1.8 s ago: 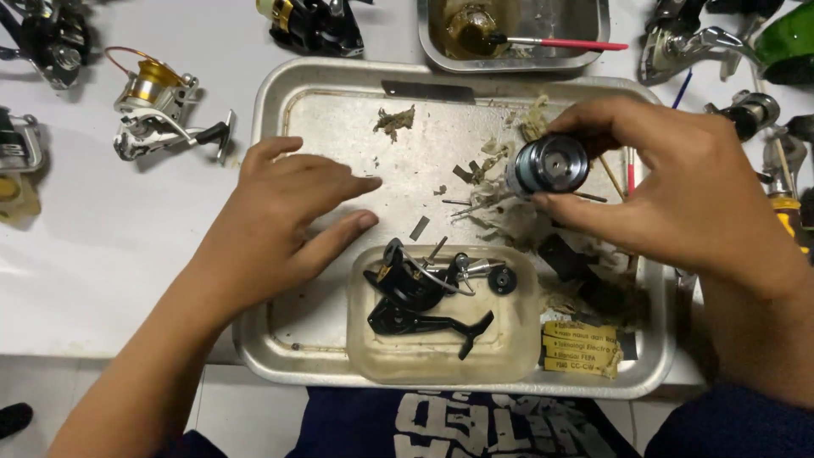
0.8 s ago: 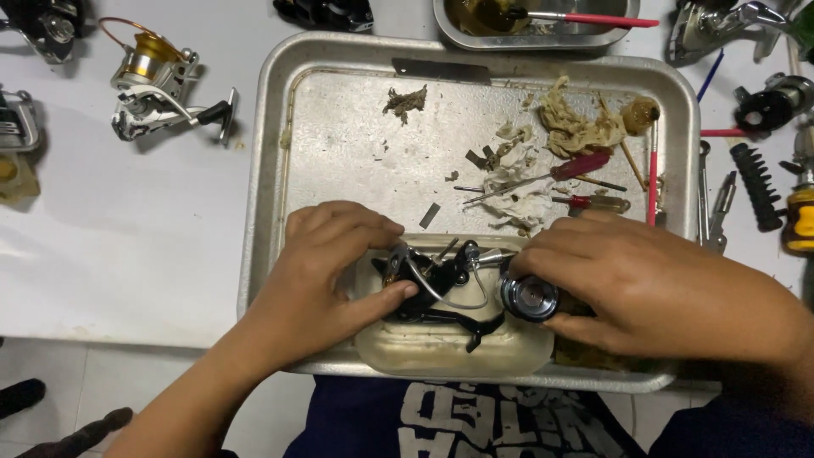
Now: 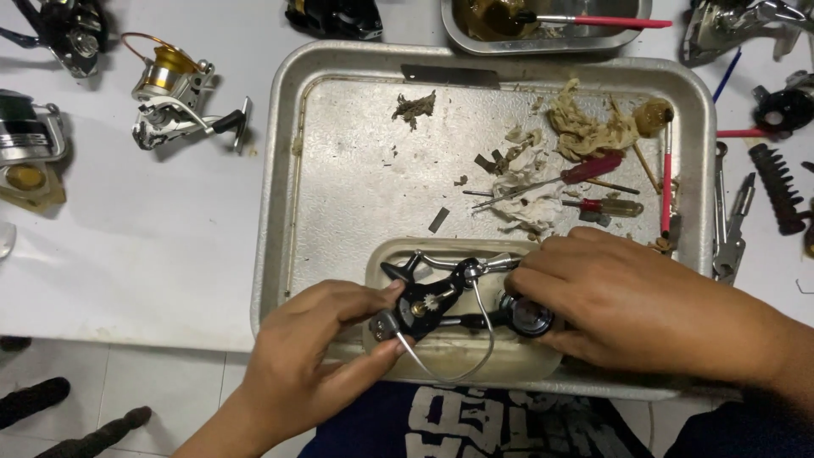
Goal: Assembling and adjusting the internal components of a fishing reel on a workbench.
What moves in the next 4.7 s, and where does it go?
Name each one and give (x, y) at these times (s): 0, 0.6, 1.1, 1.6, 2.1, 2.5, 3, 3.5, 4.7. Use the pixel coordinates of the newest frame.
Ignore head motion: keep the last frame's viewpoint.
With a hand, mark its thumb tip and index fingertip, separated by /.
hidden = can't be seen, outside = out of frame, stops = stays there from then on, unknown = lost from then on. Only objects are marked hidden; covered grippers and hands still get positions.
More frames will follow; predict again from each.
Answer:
black spinning reel body with wire bail: (430, 309) (491, 127) (585, 36) (568, 24) (548, 77) (544, 86) (545, 82) (529, 68) (474, 29)
small pale spool washer: (431, 302) (474, 115) hidden hidden hidden hidden hidden hidden hidden
left hand: (400, 346)/(384, 306) (437, 113)/(430, 66) outside (558, 63)/outside (538, 124)/(547, 48) (544, 128)/(553, 48) (547, 127)/(562, 42) (541, 117)/(558, 30) (481, 4)/outside
right hand: (540, 342)/(525, 303) (560, 256)/(562, 203) (583, 142)/outside (583, 51)/outside (609, 90)/(626, 24) (597, 98)/(606, 69) (595, 103)/(603, 75) (613, 87)/(620, 58) (450, 319)/(476, 314)

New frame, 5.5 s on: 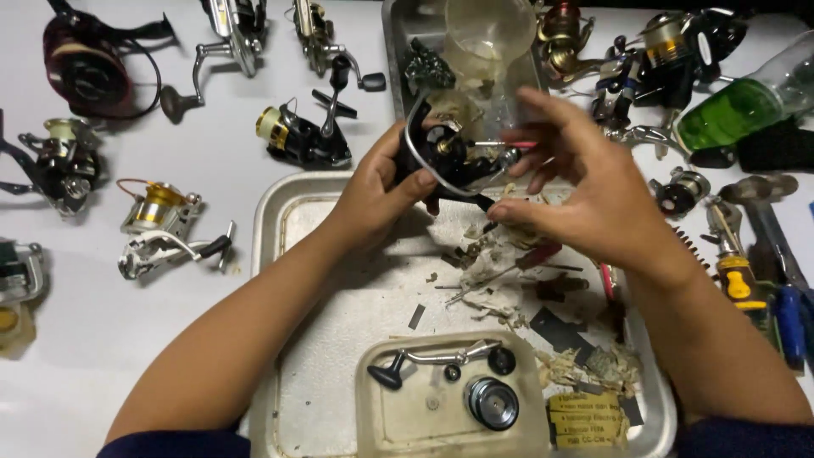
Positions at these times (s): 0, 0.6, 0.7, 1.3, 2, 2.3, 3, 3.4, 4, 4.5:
black spinning reel body with wire bail: (445, 162) (473, 169) (473, 168) (480, 168) (456, 182) (449, 191) (433, 188) stops
left hand: (437, 176)/(442, 125) (423, 162)/(459, 134) (415, 157)/(455, 135) (453, 184)/(404, 80) (471, 202)/(446, 119) (478, 226)/(456, 143) (456, 228)/(455, 145) (455, 230)/(457, 146) (458, 232)/(459, 148) (463, 230)/(460, 148)
right hand: (496, 213)/(521, 94) (507, 161)/(503, 143) (511, 160)/(506, 143) (512, 178)/(510, 149) (519, 188)/(511, 161) (495, 209)/(494, 192) (600, 223)/(594, 220) (616, 219)/(587, 206) (606, 233)/(605, 257) (567, 237)/(565, 237)

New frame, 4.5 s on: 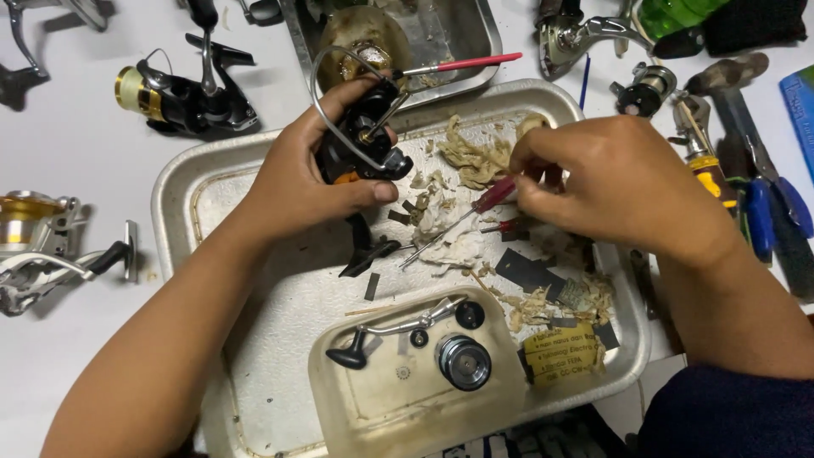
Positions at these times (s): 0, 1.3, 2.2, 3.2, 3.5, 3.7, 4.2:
thin wooden skewer: hidden (554, 105) (523, 66) (522, 92) (523, 95) (518, 103) (523, 99)
right hand: (519, 176)/(518, 176) (585, 182)/(548, 119) (496, 97)/(513, 73) (480, 112)/(500, 94) (481, 119)/(504, 100) (474, 126)/(492, 111) (479, 121)/(503, 101)

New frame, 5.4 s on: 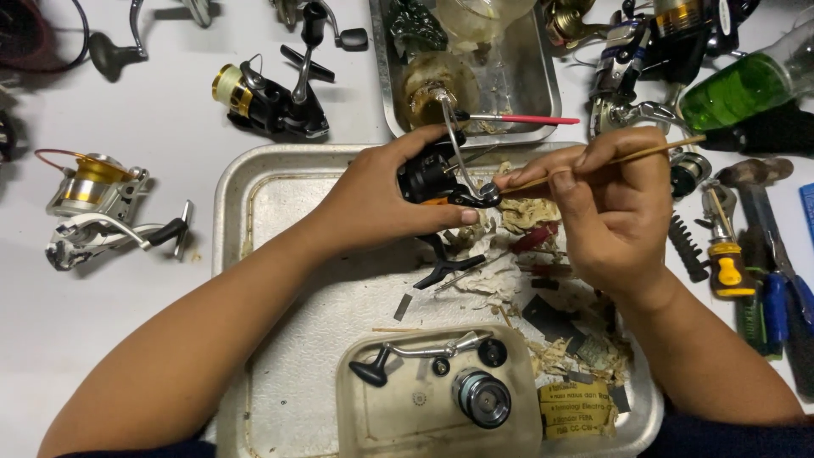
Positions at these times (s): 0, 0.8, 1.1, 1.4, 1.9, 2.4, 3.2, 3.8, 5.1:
thin wooden skewer: (600, 164) (590, 168) (589, 171) (593, 172) (597, 171) (598, 173) (588, 201) (598, 187) (594, 197)
right hand: (559, 176)/(583, 166) (547, 178)/(570, 167) (546, 181)/(566, 172) (547, 181)/(569, 171) (554, 180)/(577, 170) (552, 182)/(576, 171) (542, 204)/(571, 196) (552, 190)/(580, 182) (548, 203)/(576, 190)

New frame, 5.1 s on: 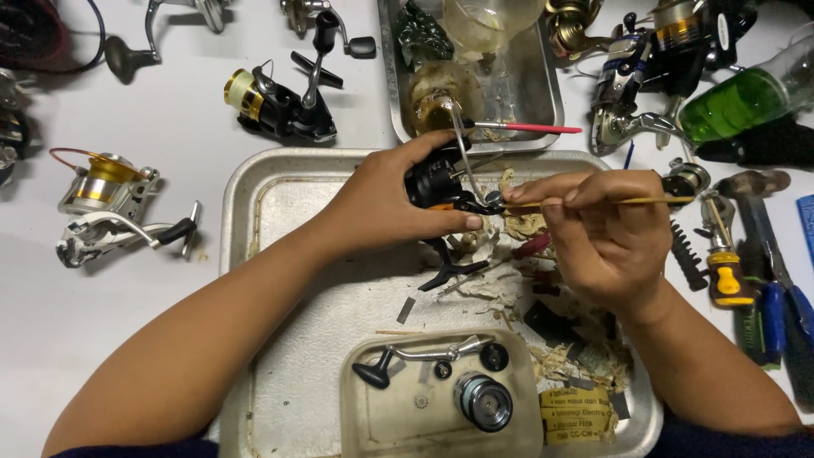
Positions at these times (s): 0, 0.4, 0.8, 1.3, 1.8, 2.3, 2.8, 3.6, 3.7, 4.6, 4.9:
right hand: (553, 207)/(580, 195) (553, 201)/(581, 190) (549, 206)/(576, 199) (553, 207)/(583, 197) (549, 206)/(572, 198) (543, 214)/(565, 206) (553, 203)/(580, 197) (546, 208)/(572, 199) (538, 213)/(558, 206) (557, 201)/(585, 194) (541, 212)/(565, 205)

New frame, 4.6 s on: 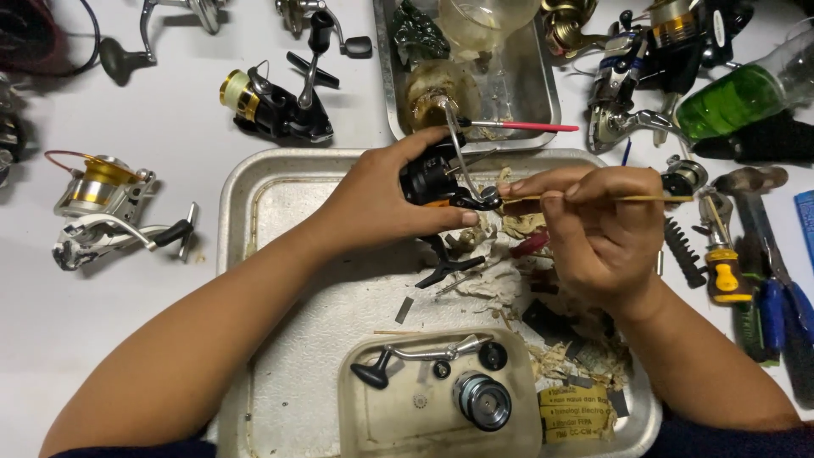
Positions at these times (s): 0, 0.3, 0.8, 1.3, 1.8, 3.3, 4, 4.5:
black spinning reel body with wire bail: (435, 182) (434, 180) (438, 181) (446, 197) (438, 193) (482, 196) (477, 166) (468, 180)
left hand: (471, 223)/(449, 130) (471, 223)/(449, 129) (477, 221)/(449, 95) (464, 189)/(478, 185) (447, 169)/(475, 168) (475, 207)/(481, 144) (488, 209)/(449, 88) (474, 226)/(475, 152)
right hand: (554, 198)/(581, 191) (538, 209)/(562, 202) (550, 186)/(529, 173) (560, 167)/(540, 198) (555, 194)/(519, 171) (541, 164)/(523, 161) (530, 170)/(533, 143) (522, 189)/(516, 156)

